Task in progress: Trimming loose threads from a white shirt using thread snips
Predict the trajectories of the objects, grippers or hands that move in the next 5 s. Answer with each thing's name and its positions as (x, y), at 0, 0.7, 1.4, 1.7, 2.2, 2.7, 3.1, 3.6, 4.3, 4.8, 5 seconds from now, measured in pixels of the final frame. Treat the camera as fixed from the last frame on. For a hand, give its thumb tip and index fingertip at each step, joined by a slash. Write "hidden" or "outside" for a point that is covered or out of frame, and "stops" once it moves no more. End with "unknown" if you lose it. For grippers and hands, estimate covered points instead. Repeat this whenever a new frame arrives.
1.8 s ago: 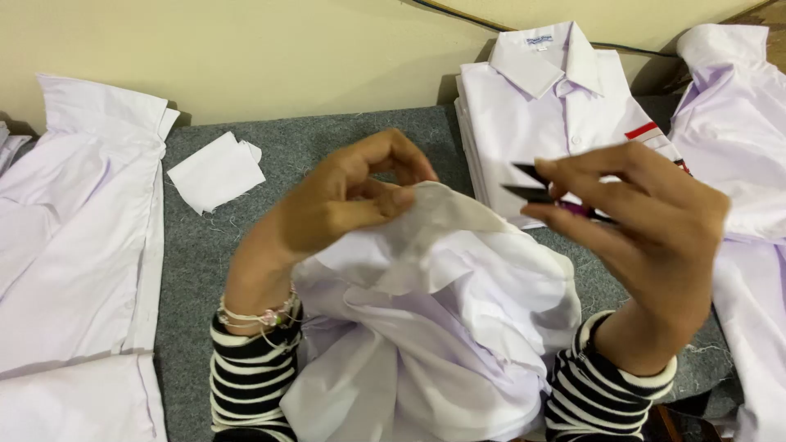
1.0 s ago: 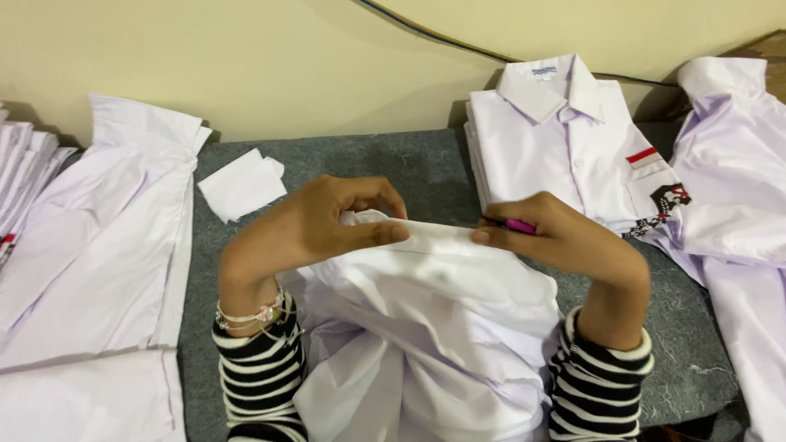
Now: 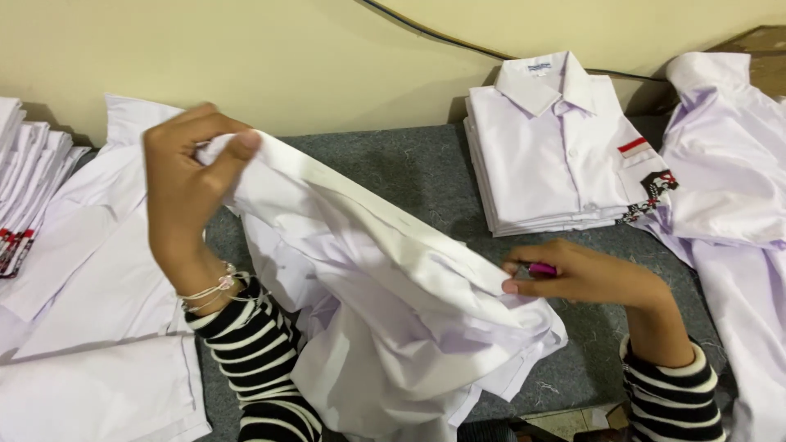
crumpled white shirt: (399, 301) (426, 279) (420, 264) (433, 256) (429, 276) (433, 291) (436, 292) (432, 299) (439, 292) stops
black and pink thread snips: (537, 270) (678, 193) (652, 133) (673, 129) (649, 171) (522, 224) (530, 233) (534, 224) (546, 208) (557, 210) (567, 216)
left hand: (260, 128)/(254, 145) (274, 155)/(285, 159) (293, 131)/(297, 148) (304, 116)/(306, 136) (336, 161)/(370, 151) (407, 183)/(413, 203) (426, 224)/(447, 199) (468, 241)/(465, 229) (491, 242)/(489, 228) (494, 251)/(501, 229) (495, 247)/(501, 233)
right hand: (508, 290)/(522, 292) (636, 171)/(682, 205) (607, 117)/(659, 160) (628, 110)/(669, 152) (618, 166)/(635, 185) (486, 231)/(468, 192) (475, 225)/(474, 221) (495, 227)/(491, 240) (507, 210)/(511, 228) (509, 215)/(508, 217) (509, 224)/(518, 231)

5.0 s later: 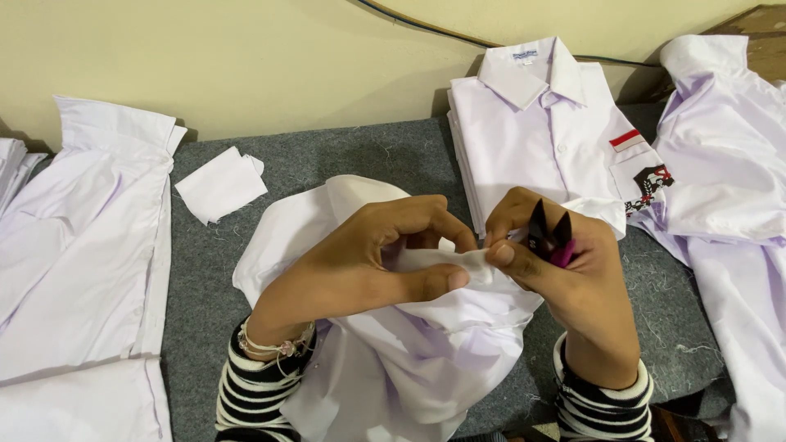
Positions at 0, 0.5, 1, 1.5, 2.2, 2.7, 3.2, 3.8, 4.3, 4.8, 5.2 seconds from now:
crumpled white shirt: (405, 325) (397, 332) (395, 339) (391, 338) (391, 328) (403, 312) (429, 340) (411, 317) stops
black and pink thread snips: (553, 239) (544, 257) (537, 270) (545, 279) (565, 256) (561, 241) (551, 247) (570, 223) (503, 270) (500, 271) (497, 266)
left hand: (467, 281)/(476, 261) (467, 267)/(467, 277) (456, 288)/(439, 308) (457, 283)/(461, 285) (432, 262)/(439, 273) (349, 181)/(355, 202) (465, 279)/(460, 256) (464, 233)/(463, 263) (446, 216)/(444, 233) (447, 218)/(450, 235) (445, 215)/(449, 229)
right hand: (487, 248)/(498, 255) (476, 254)/(488, 264) (462, 288)/(477, 274) (484, 264)/(491, 242) (515, 243)/(487, 237) (501, 232)/(521, 255) (500, 241)/(492, 258) (532, 239)/(554, 179) (510, 243)/(488, 244) (508, 243)/(492, 239) (505, 239)/(487, 234)

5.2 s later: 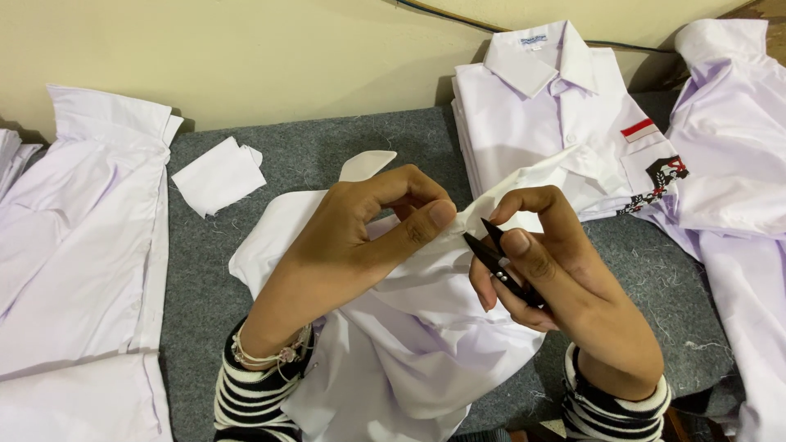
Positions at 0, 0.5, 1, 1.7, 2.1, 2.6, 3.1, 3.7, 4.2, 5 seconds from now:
black and pink thread snips: (505, 265) (500, 265) (498, 264) (476, 243) (475, 251) (463, 258) (461, 260) (471, 257) (471, 259) (498, 251)
left hand: (449, 210)/(453, 225) (448, 208)/(450, 222) (446, 206)/(447, 220) (434, 195)/(435, 205) (428, 192)/(430, 205) (440, 210)/(434, 232) (431, 201)/(430, 229) (435, 201)/(439, 223) (432, 198)/(435, 221) (437, 195)/(405, 254)
right hand: (514, 236)/(494, 230) (512, 246)/(491, 227) (510, 242)/(495, 224) (470, 254)/(488, 213) (437, 273)/(496, 220) (426, 273)/(462, 231) (430, 278)/(473, 229) (435, 270)/(489, 234) (434, 267)/(479, 233) (454, 260)/(516, 223)

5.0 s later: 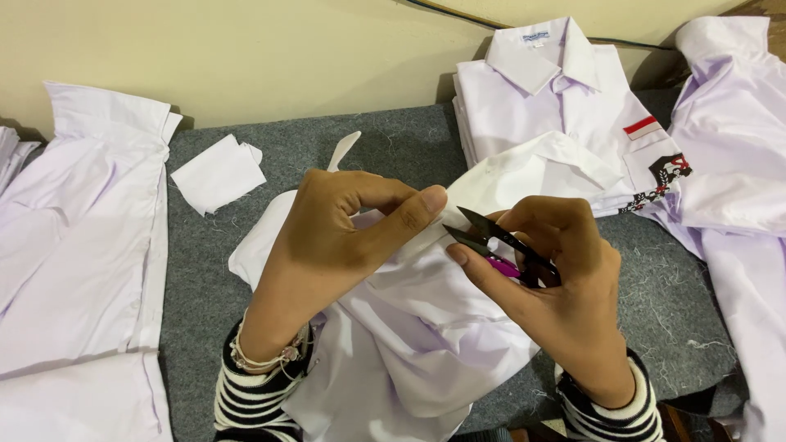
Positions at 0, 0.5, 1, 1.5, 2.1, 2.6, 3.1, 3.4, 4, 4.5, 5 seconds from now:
black and pink thread snips: (501, 249) (499, 246) (499, 243) (496, 244) (496, 244) (497, 244) (494, 243) (492, 243) (496, 245) (507, 282) (518, 284)
left hand: (440, 192)/(407, 252) (440, 199)/(439, 230) (445, 198)/(444, 235) (441, 201)/(433, 241) (445, 205)/(441, 232) (446, 204)/(442, 232) (443, 204)/(440, 230) (443, 201)/(439, 230) (439, 200)/(436, 231) (442, 202)/(438, 233) (447, 206)/(438, 242)
right hand: (457, 258)/(520, 221) (456, 258)/(512, 219) (454, 258)/(511, 222) (456, 256)/(521, 236) (456, 253)/(515, 232) (457, 251)/(513, 234) (456, 253)/(502, 225) (455, 249)/(495, 220) (458, 251)/(507, 232) (442, 271)/(471, 219) (467, 252)/(460, 245)

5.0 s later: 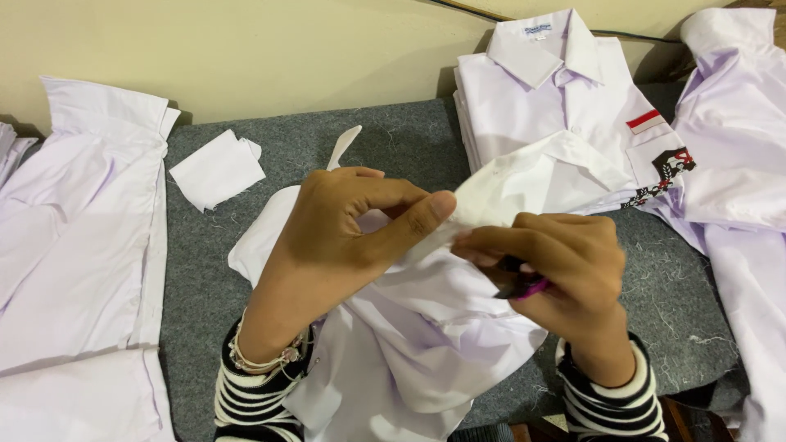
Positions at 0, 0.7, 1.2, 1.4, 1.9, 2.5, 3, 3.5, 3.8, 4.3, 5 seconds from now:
crumpled white shirt: (408, 309) (422, 302) (424, 301) (423, 295) (415, 308) (418, 319) (418, 326) (422, 323) (420, 317) (422, 323) (426, 311)
black and pink thread snips: (521, 280) (552, 195) (546, 194) (558, 199) (555, 232) (583, 251) (574, 250) (588, 217) (616, 202) (612, 235) (603, 281)
left hand: (448, 200)/(439, 238) (413, 199)/(412, 229) (371, 164)/(360, 213) (346, 128)/(356, 150) (437, 174)/(426, 177) (476, 251)/(478, 250) (474, 274)/(477, 269) (493, 269)/(482, 242) (486, 251)/(484, 231) (486, 265)/(486, 235) (471, 244)/(466, 232)
right hand: (469, 247)/(461, 240) (503, 179)/(484, 154) (492, 191)/(490, 183) (507, 182)/(511, 190) (498, 205)/(492, 207) (513, 224)/(515, 230) (498, 235)/(506, 241) (514, 206)/(538, 200) (547, 189)/(559, 178) (517, 224)/(562, 251) (525, 290)/(524, 275)

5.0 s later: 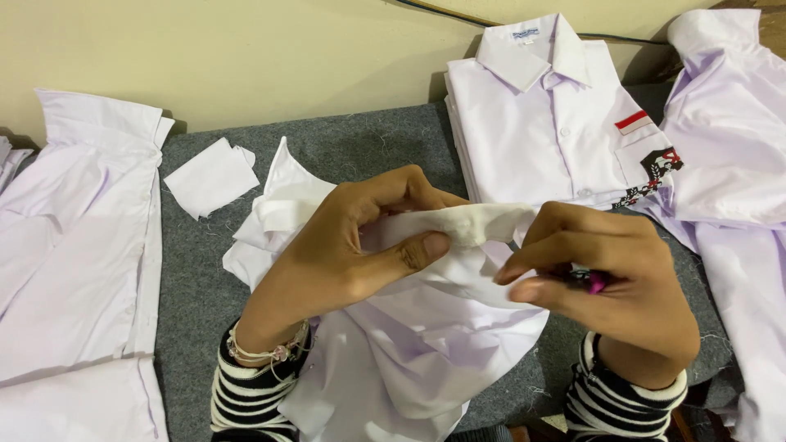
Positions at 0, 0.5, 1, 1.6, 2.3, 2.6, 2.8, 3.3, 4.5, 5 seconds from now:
black and pink thread snips: (585, 280) (585, 254) (590, 276) (593, 284) (593, 278) (596, 257) (577, 247) (558, 251) (539, 253) (552, 253)
left hand: (454, 246)/(450, 234) (461, 249)/(462, 226) (445, 249)/(416, 238) (447, 246)/(416, 239) (447, 247)/(428, 234) (448, 245)/(438, 226) (448, 242)/(434, 229) (452, 248)/(435, 232) (470, 237)/(444, 189) (457, 223)/(432, 186)
right hand: (510, 290)/(509, 275) (505, 251)/(516, 227) (496, 272)/(500, 260) (498, 251)/(513, 239) (486, 266)/(515, 222) (525, 303)/(550, 220) (559, 269)/(581, 214) (516, 282)/(591, 223) (492, 288)/(572, 241) (510, 291)/(585, 254)

